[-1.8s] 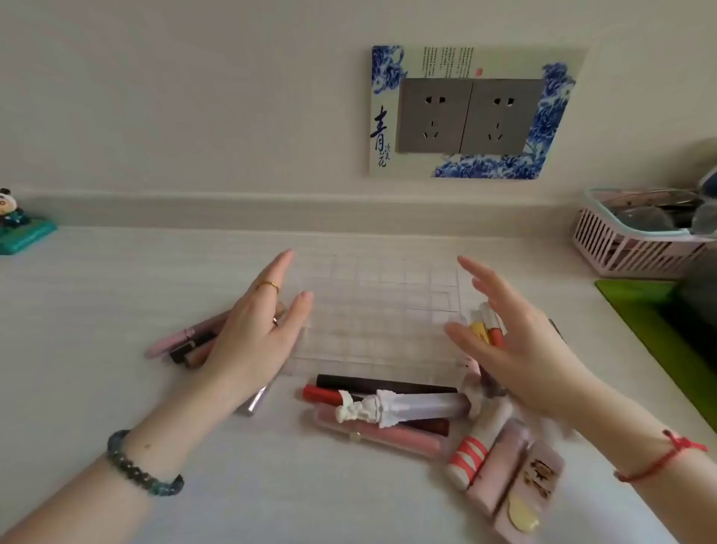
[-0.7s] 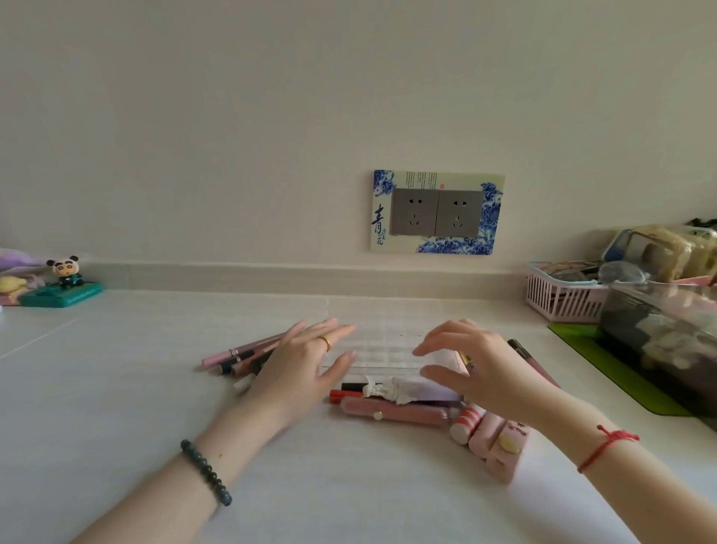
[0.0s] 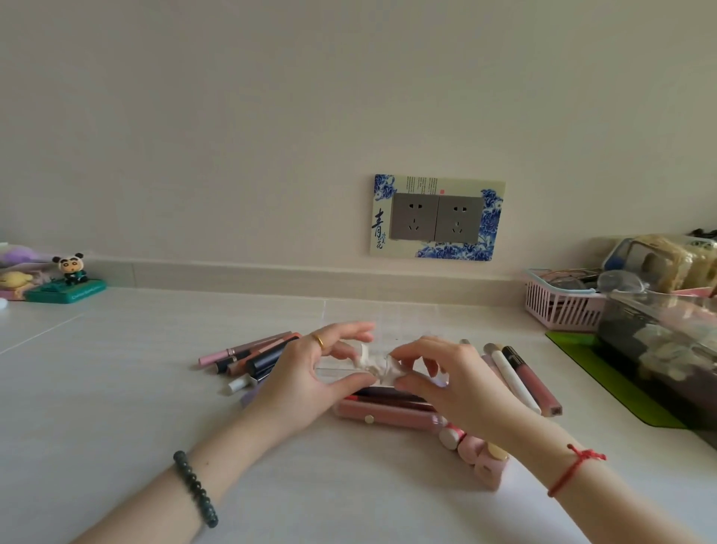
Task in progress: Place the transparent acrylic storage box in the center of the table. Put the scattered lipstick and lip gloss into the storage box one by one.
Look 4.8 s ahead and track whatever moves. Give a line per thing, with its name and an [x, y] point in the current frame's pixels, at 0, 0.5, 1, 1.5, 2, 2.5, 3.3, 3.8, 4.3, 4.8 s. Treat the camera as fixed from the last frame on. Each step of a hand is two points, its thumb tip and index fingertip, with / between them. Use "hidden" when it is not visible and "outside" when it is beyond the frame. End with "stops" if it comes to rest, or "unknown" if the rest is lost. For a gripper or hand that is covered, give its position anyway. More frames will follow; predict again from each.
lip gloss with white angel cap: [387, 368] [376, 295] [334, 259] [333, 288] [331, 289] [326, 282] stops
red lip gloss tube: [387, 402] [387, 402] [387, 402] [387, 402] [387, 402] [387, 402] [368, 399] [369, 378] [374, 269] [357, 264]
left hand: [385, 382]/[382, 320] [387, 312]/[382, 295] [342, 263]/[338, 256] [338, 294]/[337, 289] [331, 298]/[331, 286] [333, 334]/[338, 312] [336, 392]/[351, 384] [342, 365]/[357, 357] [367, 296]/[366, 282] [349, 291]/[350, 285]
right hand: [390, 376]/[382, 356] [367, 296]/[367, 281] [330, 257]/[335, 248] [330, 286]/[337, 281] [331, 289]/[341, 278] [380, 325]/[380, 310] [391, 387]/[378, 383] [387, 384]/[370, 365] [370, 279]/[368, 266] [354, 266]/[354, 256]

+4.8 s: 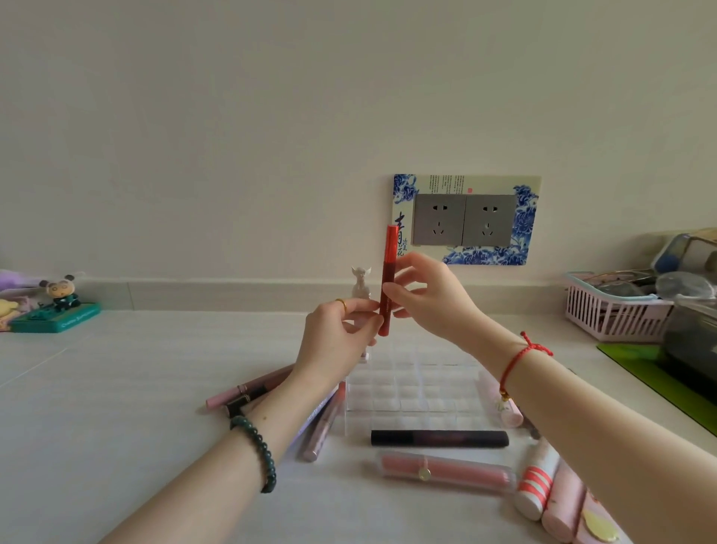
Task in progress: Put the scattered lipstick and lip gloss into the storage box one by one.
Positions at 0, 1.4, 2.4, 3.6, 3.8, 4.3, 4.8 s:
red lip gloss tube: [388, 280] [384, 310] [384, 300] stops
black and plum lip gloss tube: [439, 439] [439, 439] [406, 442] [405, 407] [436, 386] [417, 272] [410, 290]
left hand: [380, 313]/[380, 305] [372, 321]/[377, 310] [391, 429]/[401, 418] [388, 407]/[393, 382] [394, 367]/[393, 342] [414, 290]/[416, 282] [405, 311]/[407, 297]
right hand: [384, 283]/[383, 271] [383, 319]/[380, 300] [415, 431]/[398, 418] [397, 407]/[383, 385] [410, 349]/[393, 317] [417, 237]/[412, 214] [408, 260]/[406, 240]

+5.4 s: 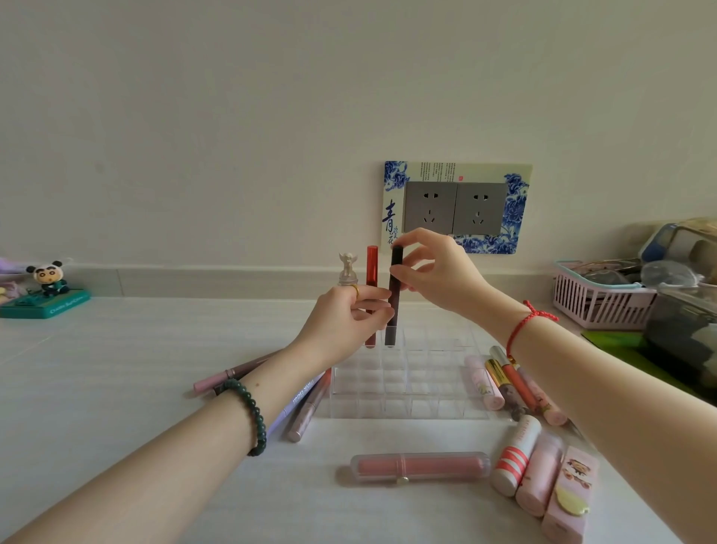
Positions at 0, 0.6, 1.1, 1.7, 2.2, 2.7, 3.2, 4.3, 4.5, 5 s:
slim white lipstick tube: [565, 398] [565, 398] [565, 398] [565, 398] [565, 398] [565, 398] [576, 411] [580, 353] [544, 328] [402, 304]
left hand: [389, 305]/[393, 290] [393, 303]/[390, 285] [392, 305]/[386, 286] [390, 309]/[394, 293] [488, 356]/[491, 332] [602, 427]/[571, 363] [628, 441]/[580, 360] [603, 418]/[560, 305] [537, 386]/[523, 308] [407, 313]/[404, 307]
right hand: [391, 268]/[389, 246] [391, 270]/[389, 247] [387, 270]/[387, 246] [406, 265]/[414, 231] [502, 321]/[500, 277] [569, 363]/[563, 337] [560, 370]/[547, 346] [561, 322]/[559, 290] [540, 305]/[543, 265] [403, 282]/[408, 248]

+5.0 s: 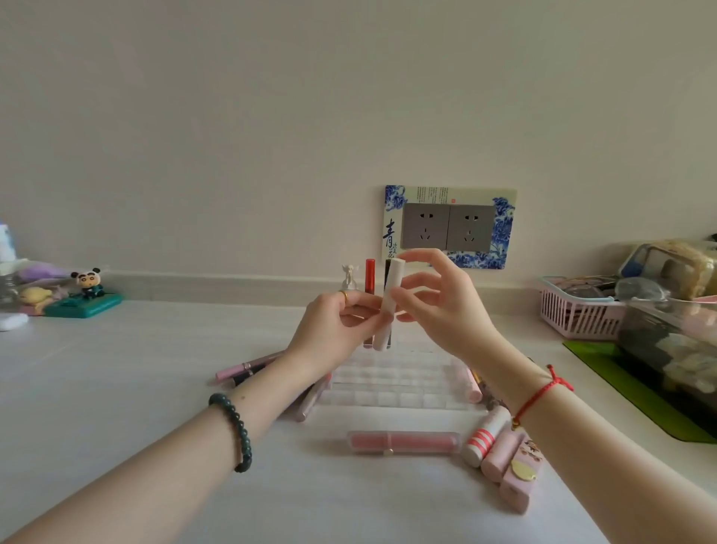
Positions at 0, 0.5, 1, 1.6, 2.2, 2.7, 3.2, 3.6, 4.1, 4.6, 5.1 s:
slim white lipstick tube: [388, 304] [347, 302] [342, 316] [347, 324] [345, 326] [346, 309] stops
pink lip gloss with bear charm: [252, 366] [252, 366] [252, 366] [252, 366] [252, 366] [252, 366] [252, 366] [252, 366] [256, 357] [242, 323] [334, 322]
left hand: [395, 313]/[392, 309] [356, 296]/[349, 293] [350, 308]/[345, 305] [353, 317]/[349, 315] [339, 315]/[334, 305] [280, 303]/[276, 295] [257, 345]/[255, 330] [242, 361]/[240, 342] [231, 361]/[235, 359] [244, 284]/[248, 279] [348, 266]/[338, 258]
right hand: [391, 288]/[395, 260] [343, 281]/[348, 261] [340, 295]/[343, 279] [345, 304]/[351, 288] [351, 305]/[356, 286] [352, 304]/[352, 284] [320, 336]/[317, 317] [301, 356]/[292, 336] [299, 352]/[291, 334] [300, 331]/[294, 308] [323, 304]/[327, 288]

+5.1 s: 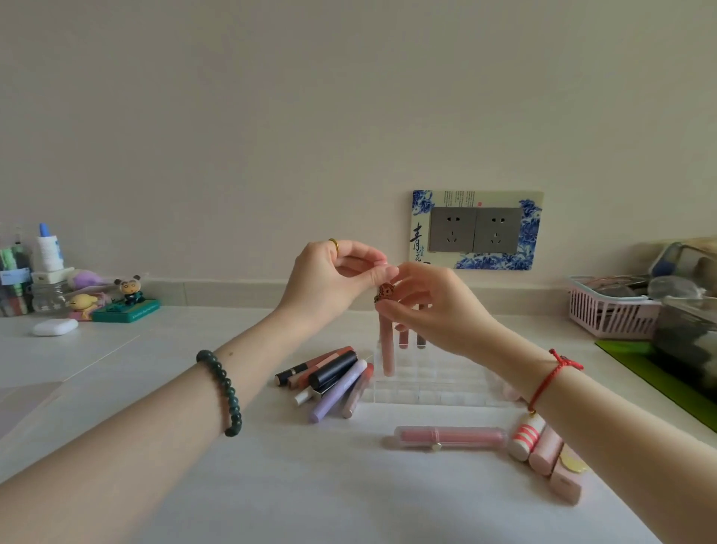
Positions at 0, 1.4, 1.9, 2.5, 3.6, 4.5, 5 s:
pink lip gloss with bear charm: [387, 322] [450, 291] [447, 303] stops
mauve lip gloss with black cap: [591, 391] [591, 391] [591, 391] [591, 391] [591, 391] [623, 401] [630, 410]
left hand: [400, 268]/[389, 261] [443, 306]/[451, 289] [443, 316]/[444, 298] [446, 318]/[444, 300] [422, 315]/[430, 293] [516, 356]/[526, 339] [531, 359]/[544, 342]
right hand: [375, 305]/[378, 290] [443, 279]/[445, 263] [441, 291]/[442, 276] [439, 293]/[439, 275] [531, 299]/[526, 272] [597, 377]/[593, 359] [576, 374]/[578, 368]

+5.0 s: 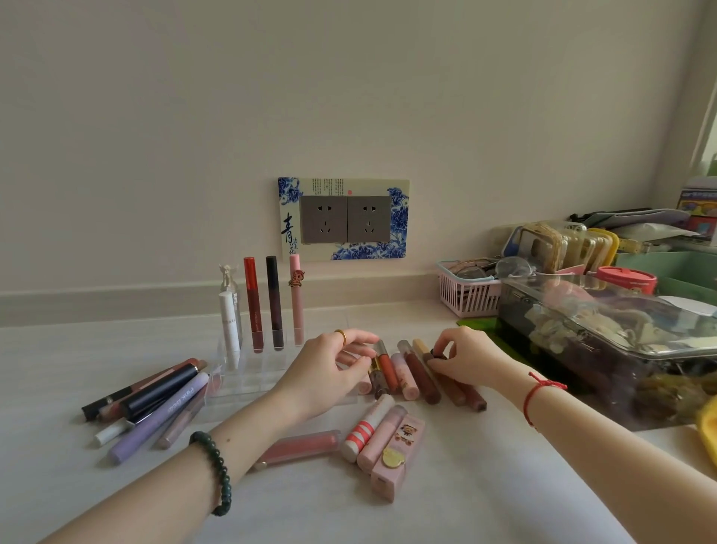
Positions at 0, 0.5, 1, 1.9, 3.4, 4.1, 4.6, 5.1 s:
beige lip gloss tube: [439, 372] [442, 375] [434, 333] [314, 267] [306, 299] [300, 301] [274, 294] [274, 294]
left hand: [370, 351]/[384, 332] [357, 350]/[370, 331] [365, 353]/[375, 332] [305, 295]/[311, 278] [310, 325]/[315, 299] [309, 327]/[307, 299] [248, 316]/[258, 299] [130, 370]/[140, 348]
right hand: [426, 358]/[430, 351] [423, 359]/[438, 354] [425, 332]/[423, 335] [313, 254]/[318, 240] [314, 293]/[313, 280] [314, 293]/[317, 278] [357, 278]/[355, 261] [248, 347]/[234, 332]

